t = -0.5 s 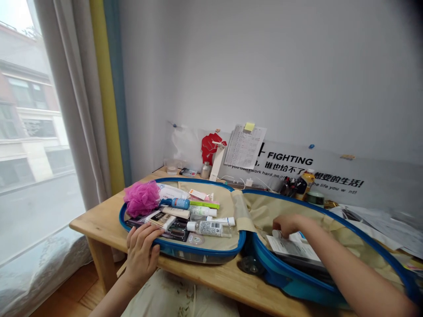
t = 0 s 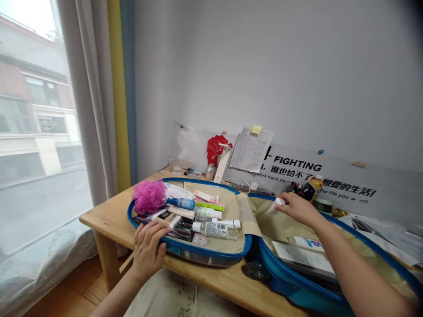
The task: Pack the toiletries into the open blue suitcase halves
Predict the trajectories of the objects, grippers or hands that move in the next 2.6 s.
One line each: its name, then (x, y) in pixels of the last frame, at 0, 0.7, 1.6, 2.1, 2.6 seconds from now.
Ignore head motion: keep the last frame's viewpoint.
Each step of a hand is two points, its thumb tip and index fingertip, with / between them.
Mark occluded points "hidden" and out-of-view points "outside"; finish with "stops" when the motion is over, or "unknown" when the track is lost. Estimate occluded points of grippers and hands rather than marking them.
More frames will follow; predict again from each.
small white tube: (276, 205) (202, 217) (204, 214) stops
toothpaste tube: (309, 244) (309, 244) (307, 243) (276, 209) (248, 179)
right hand: (275, 206)/(276, 203) (217, 219)/(214, 213) (290, 246)/(295, 237) unknown

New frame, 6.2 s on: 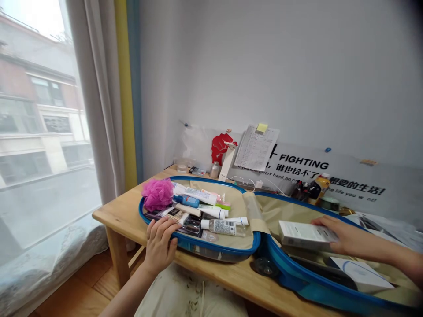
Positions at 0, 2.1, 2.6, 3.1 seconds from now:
long white carton: (307, 235) (209, 228) stops

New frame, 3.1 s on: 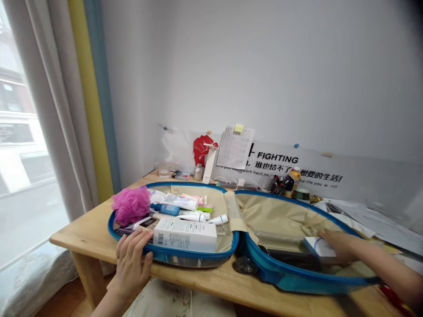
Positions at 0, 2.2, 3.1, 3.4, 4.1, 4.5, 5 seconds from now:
white and blue box: (322, 249) (210, 207) stops
black cylindrical bottle: (291, 258) (281, 222) (170, 209) stops
right hand: (335, 245)/(320, 237) (291, 229)/(284, 218) (194, 196)/(189, 190) (244, 186)/(241, 189) (243, 226)/(244, 223) (249, 196)/(245, 195) (249, 196)/(246, 195)

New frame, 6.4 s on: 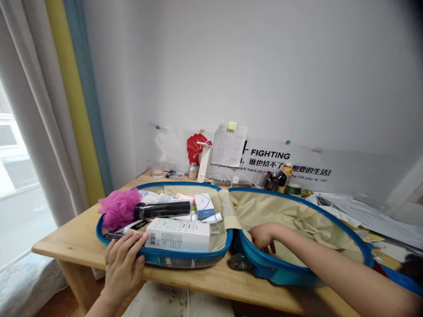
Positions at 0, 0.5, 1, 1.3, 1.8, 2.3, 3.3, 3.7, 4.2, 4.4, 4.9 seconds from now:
blue suitcase: (237, 231) (237, 231) (237, 231) (237, 231) (235, 233) (223, 232) (230, 236) stops
long white carton: (178, 235) (178, 235) (178, 235) (178, 235) (178, 235) (178, 235) (151, 227) (162, 230) (231, 219) (267, 238) (261, 252)
left hand: (141, 253)/(146, 234) (141, 253)/(147, 235) (141, 252)/(146, 234) (142, 253)/(146, 240) (133, 249)/(133, 242) (104, 253)/(101, 238) (131, 219)/(131, 205) (134, 230)/(139, 215) (188, 214)/(178, 192) (234, 234)/(230, 209) (247, 254)/(244, 234)
right hand: (255, 264)/(257, 255) (252, 240)/(252, 234) (251, 211)/(252, 211) (252, 210)/(251, 211) (304, 279)/(302, 263) (274, 267)/(275, 266) (299, 265)/(290, 249) (305, 264)/(296, 247) stops

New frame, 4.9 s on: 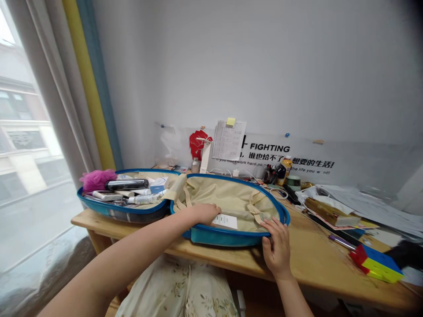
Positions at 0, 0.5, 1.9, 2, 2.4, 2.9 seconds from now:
long white carton: (219, 221) (217, 221) (215, 211) stops
white and blue box: (158, 185) (158, 185) (166, 177) (168, 171) (218, 195) (253, 211)
left hand: (218, 229)/(221, 215) (212, 226)/(210, 216) (169, 181)/(160, 176) (170, 176)/(162, 169) (217, 203)/(220, 192) (250, 223)/(253, 203)

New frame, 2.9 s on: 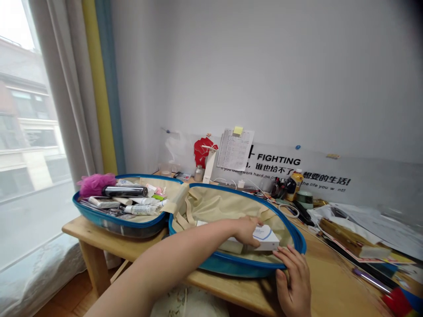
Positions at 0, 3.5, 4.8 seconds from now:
white and blue box: (264, 237) (258, 245) (258, 245)
black cylindrical bottle: (125, 191) (232, 249) (225, 248)
left hand: (259, 248)/(262, 222) (227, 253)/(234, 240) (158, 195)/(157, 190)

